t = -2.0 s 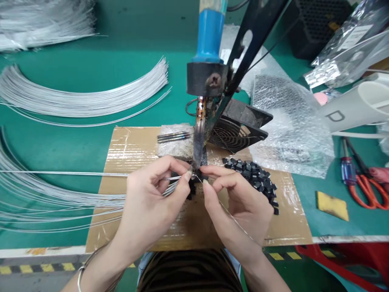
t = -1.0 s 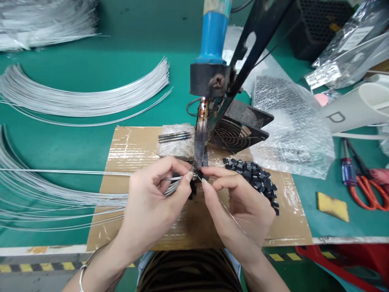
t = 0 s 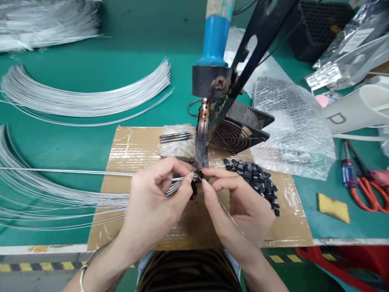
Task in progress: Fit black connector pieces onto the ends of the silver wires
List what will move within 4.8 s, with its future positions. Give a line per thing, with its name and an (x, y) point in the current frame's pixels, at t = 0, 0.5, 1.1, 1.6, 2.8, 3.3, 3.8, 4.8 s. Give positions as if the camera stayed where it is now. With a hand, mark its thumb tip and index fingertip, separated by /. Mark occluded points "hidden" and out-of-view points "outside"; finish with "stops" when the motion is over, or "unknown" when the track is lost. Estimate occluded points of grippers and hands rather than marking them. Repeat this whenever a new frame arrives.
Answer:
thin solder wire: (229, 213) (229, 215) (229, 215) (229, 215) hidden hidden hidden (297, 208)
right hand: (206, 187)/(207, 194) (205, 187)/(206, 193) (205, 187)/(206, 192) (205, 186)/(206, 190) (350, 204)/(303, 182) (333, 183)/(281, 175) (348, 200)/(288, 189) (324, 202)/(275, 196)

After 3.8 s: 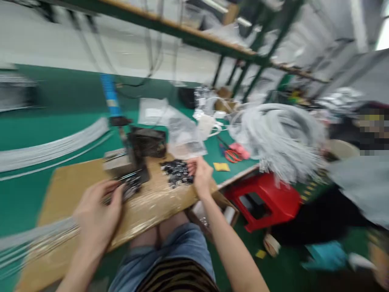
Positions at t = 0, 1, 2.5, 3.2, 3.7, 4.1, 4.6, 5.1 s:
thin solder wire: hidden (193, 171) (156, 192) (156, 189) (154, 189) (156, 190) (155, 188) (158, 184)
pair of silver wires: hidden (10, 180) (21, 207) (18, 218) (20, 219) (29, 221) (41, 213) (45, 206)
left hand: (120, 187)/(117, 182) (91, 149)/(86, 147) (105, 204)/(97, 218) (111, 199)/(108, 209) (115, 201)/(110, 214) (129, 198)/(134, 201) (134, 193)/(135, 201) (132, 189)/(131, 196)
right hand: (196, 155)/(187, 164) (197, 162)/(186, 172) (139, 199)/(139, 203) (137, 194)/(143, 201) (135, 196)/(141, 202) (138, 194)/(143, 202) (142, 189)/(140, 201) (148, 182)/(138, 187)

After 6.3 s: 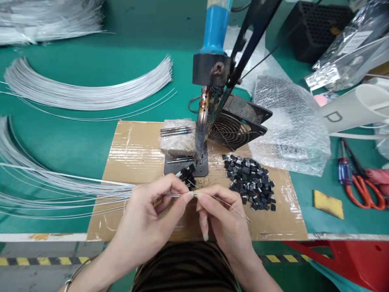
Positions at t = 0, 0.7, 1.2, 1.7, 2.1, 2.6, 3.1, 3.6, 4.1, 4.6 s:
thin solder wire: (224, 203) (225, 203) (225, 204) (225, 206) (225, 204) (222, 203) (223, 201) (223, 202) (221, 205) (251, 209)
left hand: (191, 194)/(187, 204) (191, 194)/(188, 205) (191, 194)/(188, 204) (189, 194)/(189, 203) (190, 190)/(188, 200) (190, 192)/(187, 202) (191, 196)/(188, 205) (188, 194)/(187, 202) (188, 194)/(187, 198) (185, 191)/(187, 193)
right hand: (200, 196)/(196, 200) (201, 196)/(198, 201) (203, 196)/(198, 200) (202, 194)/(197, 199) (206, 191)/(198, 194) (199, 195)/(195, 197) (200, 196)/(199, 204) (202, 194)/(197, 198) (203, 194)/(196, 195) (231, 174)/(231, 172)

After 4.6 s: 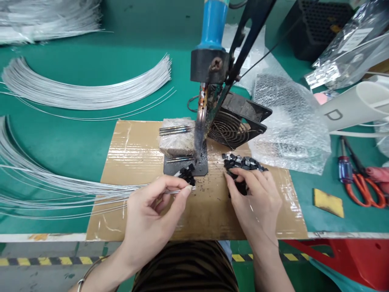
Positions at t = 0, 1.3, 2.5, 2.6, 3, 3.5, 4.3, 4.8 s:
thin solder wire: (251, 208) (240, 201) (234, 204) (236, 207) (232, 204) (233, 197) stops
pair of silver wires: (97, 184) (99, 180) (105, 176) (105, 176) (105, 171) (104, 167) (103, 164) (101, 164)
black connector piece: hidden (205, 187) (200, 183) (200, 182) (198, 173) (197, 166) stops
left hand: (184, 190)/(186, 192) (186, 186)/(187, 190) (194, 185)/(195, 191) (193, 183)/(193, 189) (191, 174)/(191, 178) (189, 168)/(188, 170) (190, 164)/(191, 167) (191, 165)/(190, 169)
right hand: (231, 173)/(231, 171) (205, 182)/(206, 183) (212, 178)/(201, 176) (223, 180)/(208, 166) (220, 182)/(218, 191) (209, 174)/(215, 188) (211, 172)/(217, 186) (210, 171)/(217, 186)

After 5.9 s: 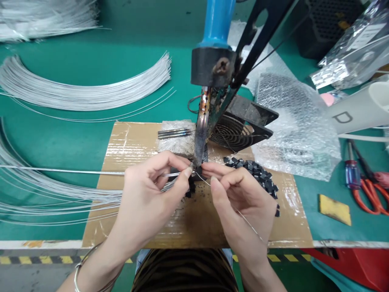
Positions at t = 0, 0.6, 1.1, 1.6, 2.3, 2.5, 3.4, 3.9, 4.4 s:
thin solder wire: (234, 208) (233, 208) (232, 208) (232, 209) (231, 210) (231, 209) (229, 215) stops
right hand: (211, 180)/(216, 195) (210, 181)/(215, 196) (210, 181)/(214, 195) (209, 184)/(214, 196) (210, 184)/(213, 196) (209, 185)/(213, 197) (205, 188)/(210, 196) (205, 187)/(207, 193) (204, 187)/(207, 192)

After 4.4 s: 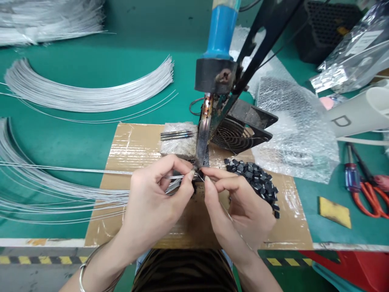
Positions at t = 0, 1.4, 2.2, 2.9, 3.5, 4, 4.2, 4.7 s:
thin solder wire: (229, 215) (229, 216) (287, 216) (289, 214) (255, 222) (223, 230) (224, 235) (235, 214)
pair of silver wires: (92, 122) (92, 122) (92, 122) (84, 123) (67, 180) (87, 190) (91, 185) (95, 184)
left hand: (191, 175)/(193, 181) (189, 177)/(191, 183) (154, 165)/(157, 165) (165, 91)/(162, 94) (164, 219)/(153, 236) (186, 216)/(181, 228) (193, 212)/(190, 225) (191, 199)/(188, 209)
right hand: (205, 188)/(208, 193) (206, 187)/(209, 195) (261, 182)/(263, 192) (269, 181)/(270, 190) (291, 214)/(257, 221) (199, 215)/(203, 234) (199, 213)/(203, 232) (214, 196)/(207, 210)

